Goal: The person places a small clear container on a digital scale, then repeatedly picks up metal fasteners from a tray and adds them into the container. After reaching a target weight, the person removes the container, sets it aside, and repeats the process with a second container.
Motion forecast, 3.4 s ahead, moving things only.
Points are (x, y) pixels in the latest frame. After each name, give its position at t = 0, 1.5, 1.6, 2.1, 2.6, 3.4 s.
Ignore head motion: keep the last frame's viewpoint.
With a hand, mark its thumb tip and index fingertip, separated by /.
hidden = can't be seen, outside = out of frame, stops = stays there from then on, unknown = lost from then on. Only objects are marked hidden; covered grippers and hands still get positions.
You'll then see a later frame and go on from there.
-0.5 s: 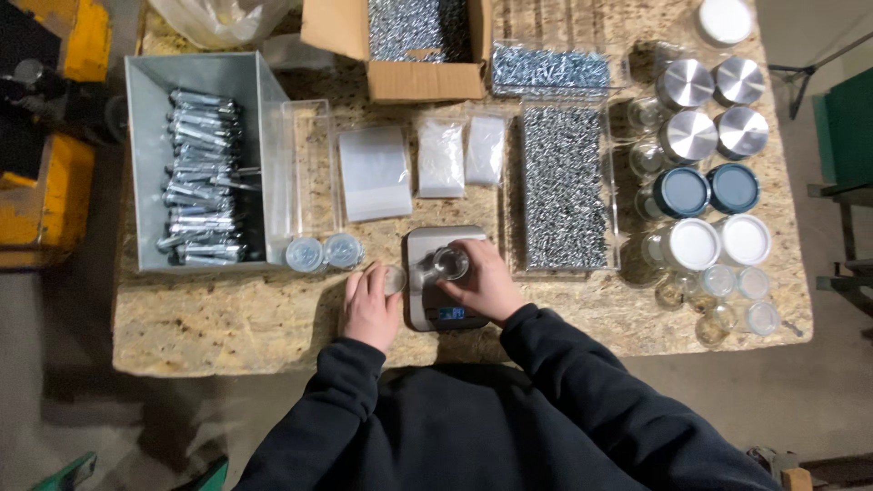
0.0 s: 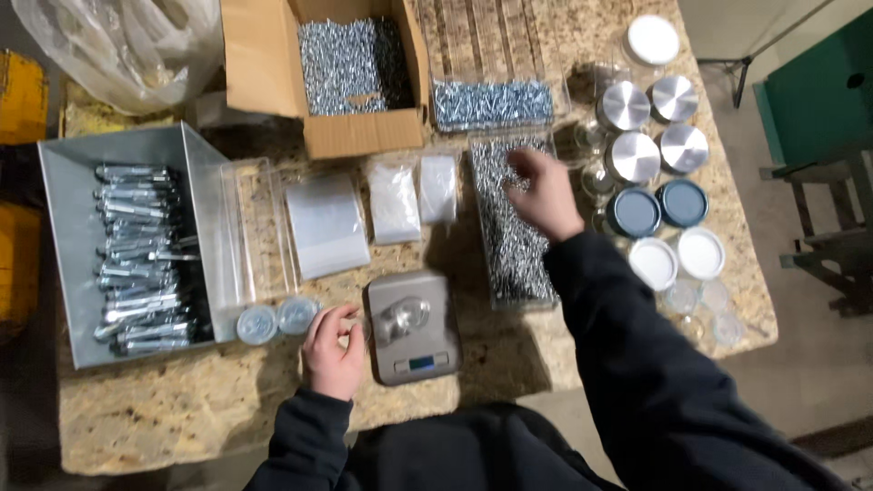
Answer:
pinch of small metal screws: hidden hidden hidden (502, 97) (410, 308) (407, 312)
left hand: (357, 326)/(355, 308) (368, 310)/(373, 299) (367, 309)/(372, 300) (356, 314)/(363, 303) (362, 323)/(364, 314) (364, 343)/(365, 334)
right hand: (509, 190)/(505, 158) (509, 89)/(498, 92) (502, 89)/(501, 85) (495, 91)/(505, 86) (419, 316)/(410, 303) (421, 313)/(427, 322)

